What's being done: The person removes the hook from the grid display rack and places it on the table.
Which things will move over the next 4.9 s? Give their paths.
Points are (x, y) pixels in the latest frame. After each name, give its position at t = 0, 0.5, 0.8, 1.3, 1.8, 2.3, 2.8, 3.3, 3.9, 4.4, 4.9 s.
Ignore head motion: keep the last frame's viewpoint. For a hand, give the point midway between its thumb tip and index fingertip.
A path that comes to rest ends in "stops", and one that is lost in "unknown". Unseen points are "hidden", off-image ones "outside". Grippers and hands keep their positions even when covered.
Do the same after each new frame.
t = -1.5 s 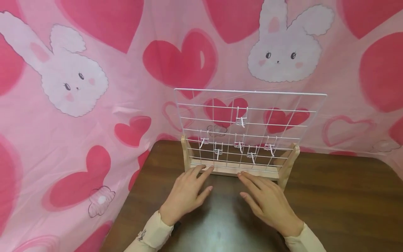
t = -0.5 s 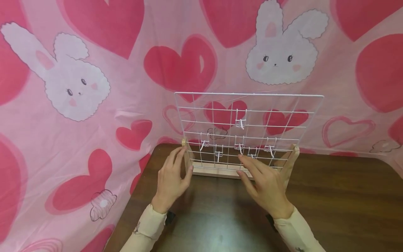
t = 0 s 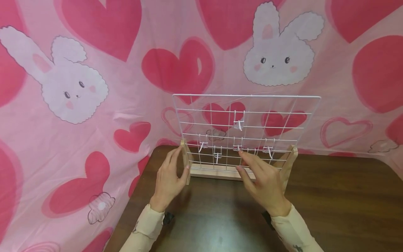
left hand: (185, 157) (180, 150) (179, 146) (181, 143) stops
right hand: (238, 161) (238, 153) (242, 147) (247, 136) (244, 131) (241, 130) (239, 130) (239, 127) (238, 128) (240, 125) (240, 121)

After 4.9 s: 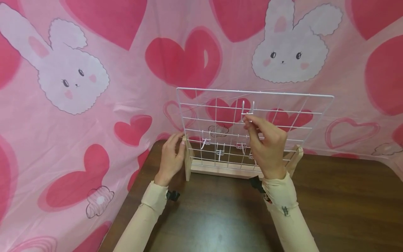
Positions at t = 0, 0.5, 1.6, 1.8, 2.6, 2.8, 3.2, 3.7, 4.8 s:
white wire hook: (247, 113) (242, 121) (219, 150) (213, 155) (204, 169) (204, 170) (203, 171) (204, 172) (197, 182)
right hand: (247, 119) (241, 128) (215, 159) (210, 165) (201, 178) (203, 180) (205, 182) (205, 183) (200, 183)

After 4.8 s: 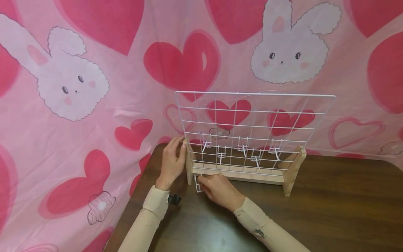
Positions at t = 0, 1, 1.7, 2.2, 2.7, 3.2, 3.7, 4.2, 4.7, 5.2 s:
right hand: (201, 187) (204, 191) (209, 191) (212, 191) (212, 191) (207, 190) (199, 186) (195, 182) (195, 175) (202, 155)

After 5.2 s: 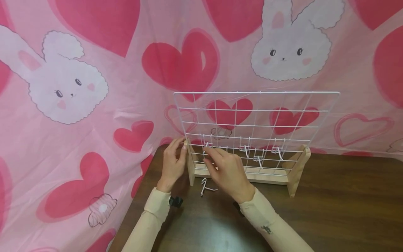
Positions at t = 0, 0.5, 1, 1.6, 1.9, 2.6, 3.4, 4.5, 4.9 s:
white wire hook: (208, 144) (208, 144) (207, 143) (208, 143) (208, 142) (210, 137) (202, 142) (201, 163) (204, 170)
right hand: (203, 156) (203, 152) (200, 152) (202, 152) (202, 151) (204, 150) (200, 153) (202, 175) (205, 182)

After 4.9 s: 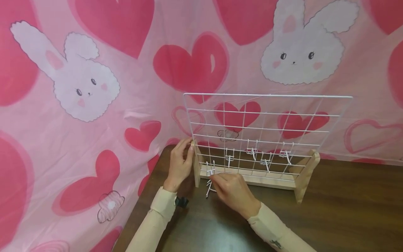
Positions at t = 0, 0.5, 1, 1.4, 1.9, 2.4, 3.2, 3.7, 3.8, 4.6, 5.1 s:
white wire hook: (210, 172) (213, 179) (216, 183) (219, 187) (220, 190) (221, 190) (224, 189) stops
right hand: (212, 183) (215, 189) (221, 193) (223, 196) (225, 197) (226, 196) (232, 194) (235, 194) stops

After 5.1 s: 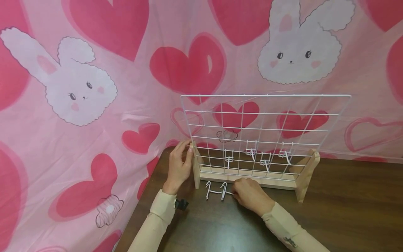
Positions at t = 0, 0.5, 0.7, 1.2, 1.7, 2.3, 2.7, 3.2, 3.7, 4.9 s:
right hand: (236, 198) (233, 195) (233, 195) (232, 192) (229, 189) (226, 185) (224, 181) (225, 175) (228, 172) (227, 168)

